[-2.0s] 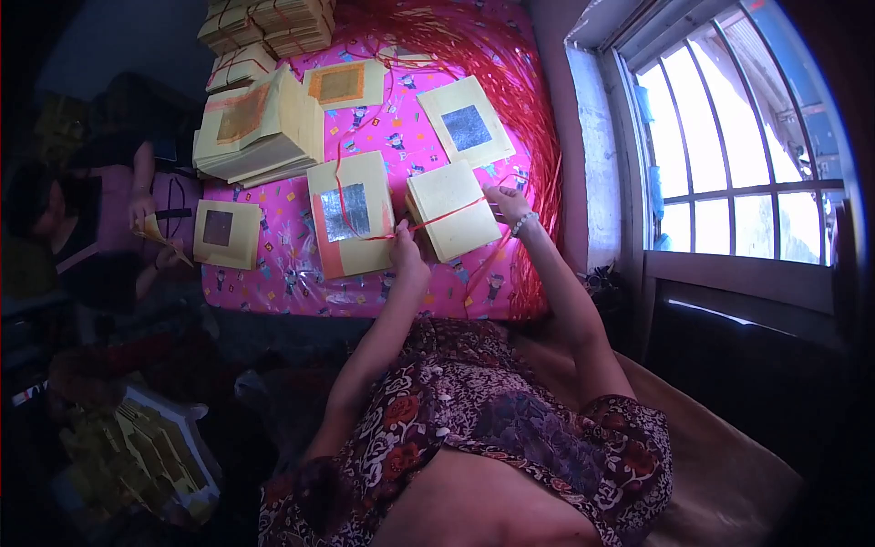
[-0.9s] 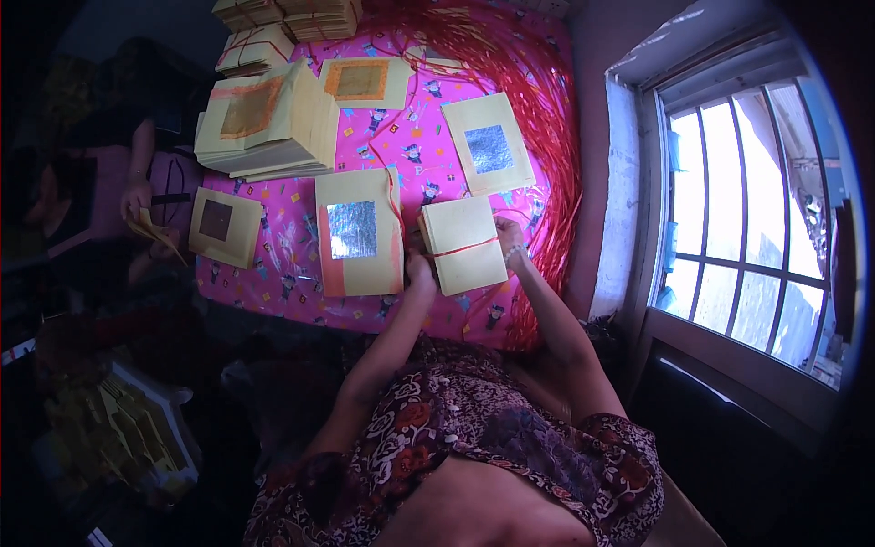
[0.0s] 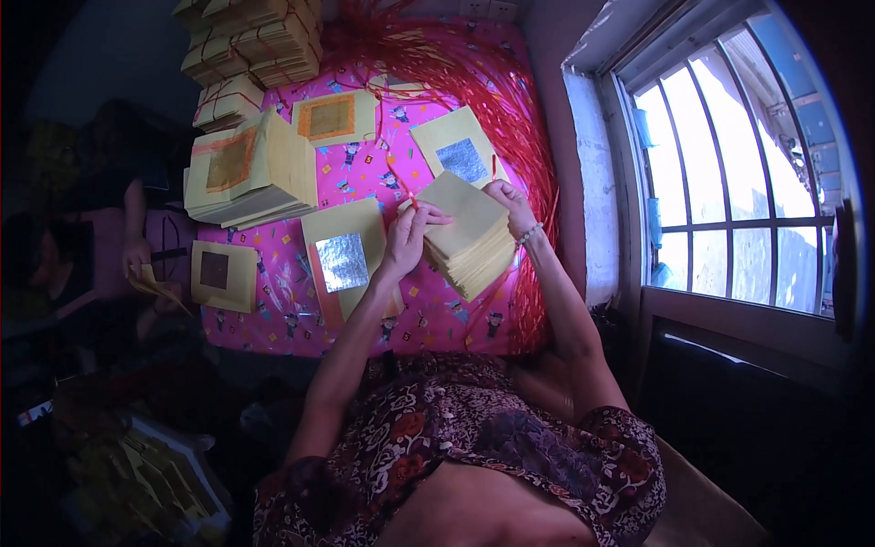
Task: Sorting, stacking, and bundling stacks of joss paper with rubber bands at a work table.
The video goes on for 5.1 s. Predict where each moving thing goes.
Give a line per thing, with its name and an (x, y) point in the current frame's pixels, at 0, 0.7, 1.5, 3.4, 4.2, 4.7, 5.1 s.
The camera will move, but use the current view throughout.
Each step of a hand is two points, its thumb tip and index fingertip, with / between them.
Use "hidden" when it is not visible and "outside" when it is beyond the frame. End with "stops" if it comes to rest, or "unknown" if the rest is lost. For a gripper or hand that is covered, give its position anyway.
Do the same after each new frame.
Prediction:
thick bundle of folded yellow joss paper: (463, 230) (443, 242) (446, 247) (432, 246) (428, 249) (468, 236) (466, 244)
red tying ribbon: (412, 202) (468, 215) (456, 227) (433, 242) (430, 247) (476, 223) (474, 225)
left hand: (423, 207)/(438, 215) (445, 239)/(448, 232) (457, 233)/(454, 230) (407, 200)/(408, 200) (427, 206)/(427, 214) (437, 176)/(450, 180) (433, 202)/(441, 207)
right hand: (490, 186)/(484, 192) (469, 226)/(474, 221) (487, 211)/(486, 215) (465, 282)/(458, 289) (463, 275)/(455, 285) (522, 251)/(516, 249) (521, 254)/(520, 252)

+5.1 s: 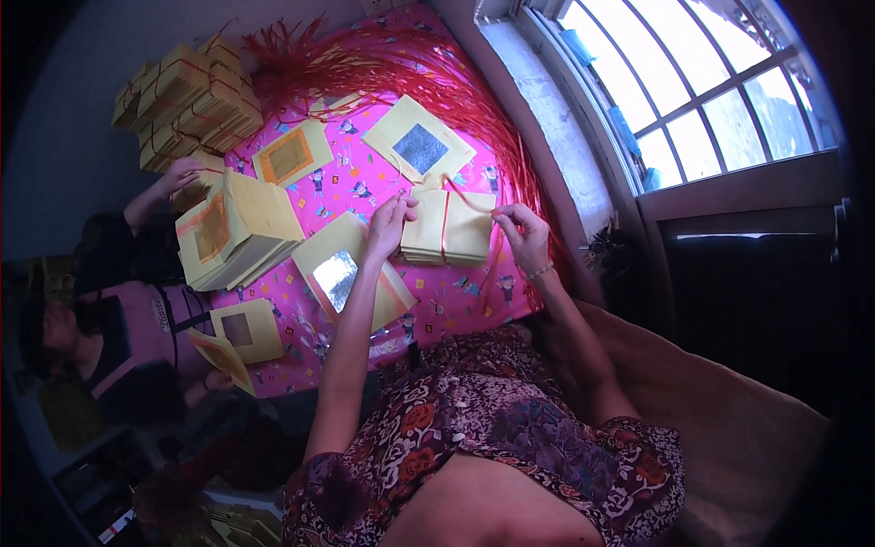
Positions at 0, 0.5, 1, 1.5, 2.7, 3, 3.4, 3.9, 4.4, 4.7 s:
red tying ribbon: (447, 205) (439, 222) (438, 217) (440, 222) (436, 221) (439, 221) (441, 215) (449, 221) (443, 227) (441, 224)
left hand: (403, 199)/(413, 201) (436, 225)/(423, 211) (423, 212)/(423, 209) (424, 218)/(431, 209) (412, 214)/(409, 213) (425, 208)/(427, 208) (437, 212)/(441, 211) (446, 223)/(441, 224) (431, 222)/(435, 216) (428, 216)/(429, 210)
right hand: (500, 215)/(500, 213) (421, 219)/(421, 210) (432, 208)/(434, 204) (428, 244)/(437, 239) (455, 227)/(452, 221) (458, 227)/(456, 222) (452, 231)/(449, 221) (447, 219)/(456, 209) (447, 221)/(446, 216) (439, 217)/(441, 213)

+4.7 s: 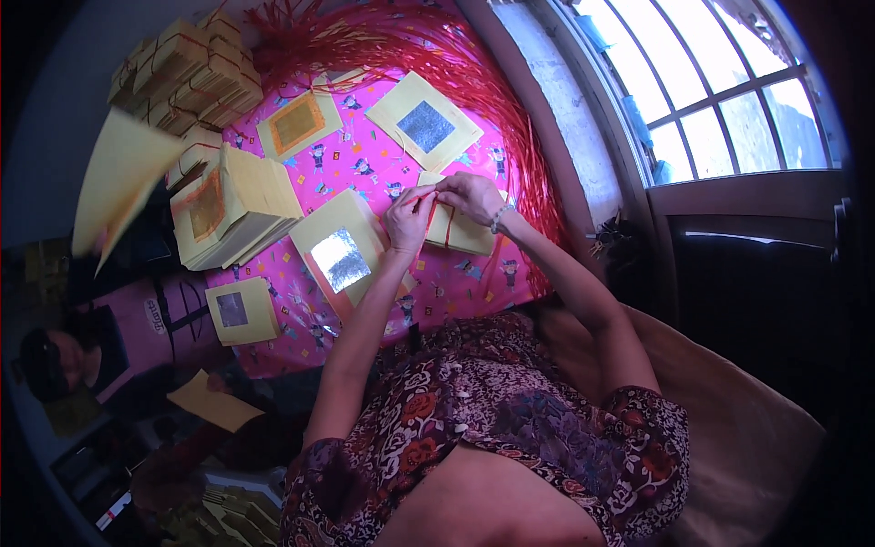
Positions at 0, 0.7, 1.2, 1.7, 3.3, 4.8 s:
left hand: (432, 194)/(433, 188) (420, 202)/(415, 200) (399, 183)/(398, 178) (429, 199)/(422, 184) (424, 172)/(412, 169) (400, 192)/(407, 189)
right hand: (444, 196)/(445, 191) (458, 209)/(462, 200) (508, 191)/(514, 184) (504, 206)/(505, 188) (484, 171)/(493, 166) (511, 195)/(487, 189)

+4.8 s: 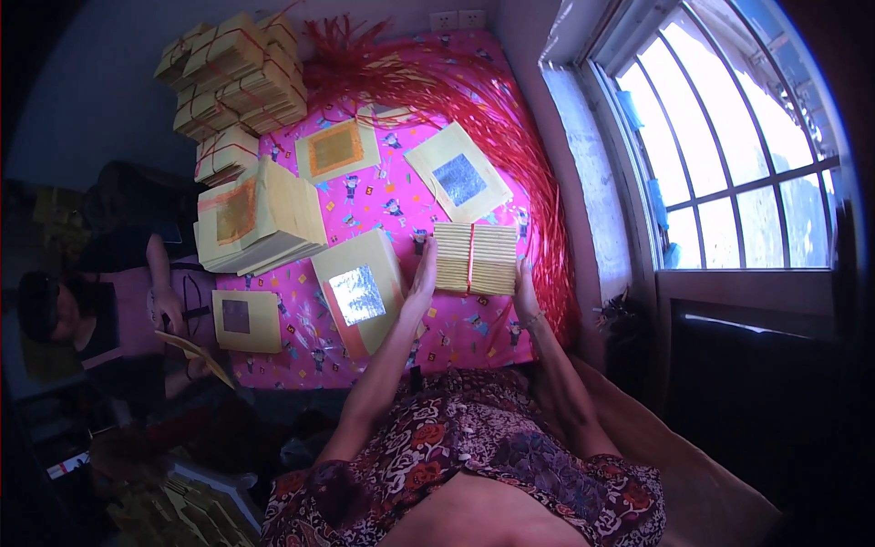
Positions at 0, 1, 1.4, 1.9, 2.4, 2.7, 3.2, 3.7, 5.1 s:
thick bundle of folded yellow joss paper: (474, 258) (331, 124) (320, 115) stops
red tying ribbon: (472, 257) (323, 131) (306, 114) stops
yellow joss paper sheets with silver foil: (362, 293) (362, 293) (362, 293) (362, 293) (361, 297) (363, 294) (362, 295) (362, 293) (354, 263)
left hand: (420, 238)/(425, 235) (304, 163)/(334, 147) (340, 149)/(339, 159) (362, 314)/(358, 300) (381, 353)/(367, 331) (376, 350)/(365, 329) (373, 350)/(365, 339) (360, 341)/(362, 334) (340, 289)/(336, 288)
right hand: (524, 257)/(502, 248) (311, 112)/(314, 89) (340, 108)/(332, 93) (433, 270)/(425, 261) (415, 340)/(403, 317) (420, 333)/(408, 315) (412, 322)/(415, 312) (407, 318)/(417, 311) (388, 269)/(402, 266)

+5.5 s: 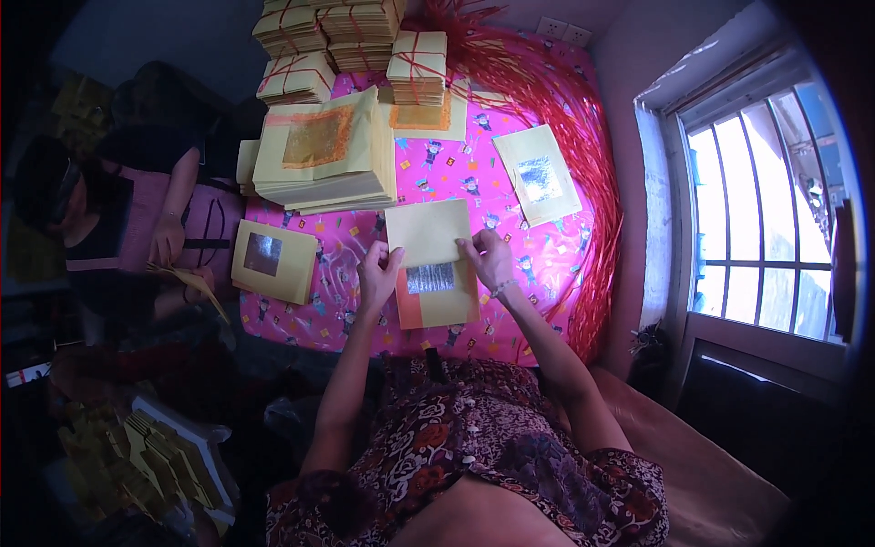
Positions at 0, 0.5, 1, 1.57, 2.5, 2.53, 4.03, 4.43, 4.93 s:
yellow joss paper sheets with silver foil: (428, 231) (429, 231) (430, 230) (427, 228) (429, 229) (429, 228) (511, 255) (522, 263) (522, 263)
left hand: (400, 249)/(392, 254) (400, 245)/(392, 252) (403, 244)/(383, 241) (430, 252)/(408, 243) (429, 253)/(407, 248) (428, 252)/(407, 247) (402, 285)/(399, 274) (422, 326)/(421, 300) (420, 324)/(418, 301)
right hand: (462, 242)/(475, 248) (460, 238)/(476, 245) (460, 238)/(476, 242) (458, 234)/(474, 235) (446, 256)/(458, 253) (446, 256)/(457, 251) (534, 264)/(546, 255) (470, 317)/(470, 295) (465, 309)/(475, 302)

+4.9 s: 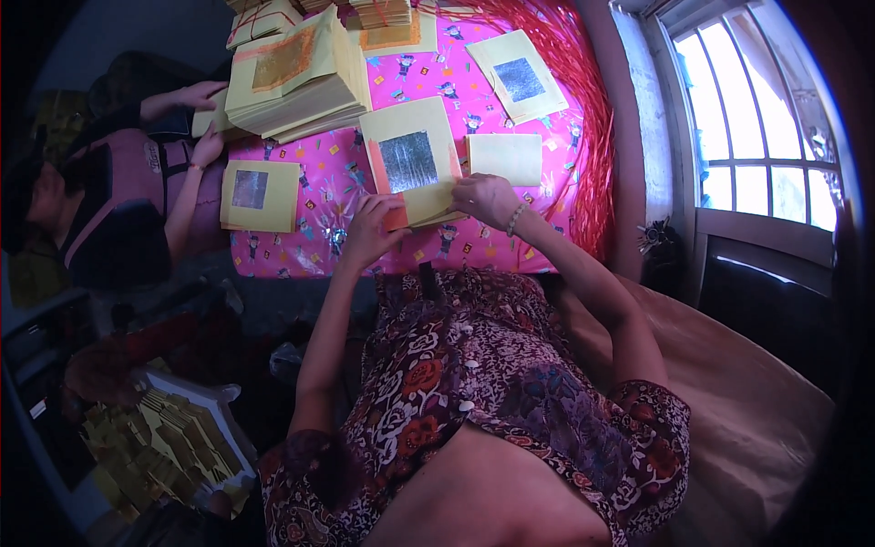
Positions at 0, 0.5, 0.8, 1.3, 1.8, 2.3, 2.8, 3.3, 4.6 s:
yellow joss paper sheets with silver foil: (412, 161) (410, 162) (410, 163) (411, 161) (405, 147) (400, 115) (398, 111) (400, 117) (403, 120)
left hand: (407, 231)/(401, 205) (408, 229)/(398, 206) (408, 230)/(399, 207) (407, 229)/(399, 205) (381, 179)/(378, 171) (382, 157)/(373, 159) (381, 155)/(371, 164) (381, 155)/(368, 158) (407, 161)/(391, 152)
right hand: (453, 209)/(463, 202) (449, 200)/(463, 197) (449, 199)/(462, 196) (450, 197)/(464, 195) (456, 203)/(457, 176) (447, 150)/(461, 153) (448, 150)/(462, 155) (446, 149)/(460, 156) (426, 157)/(433, 151)

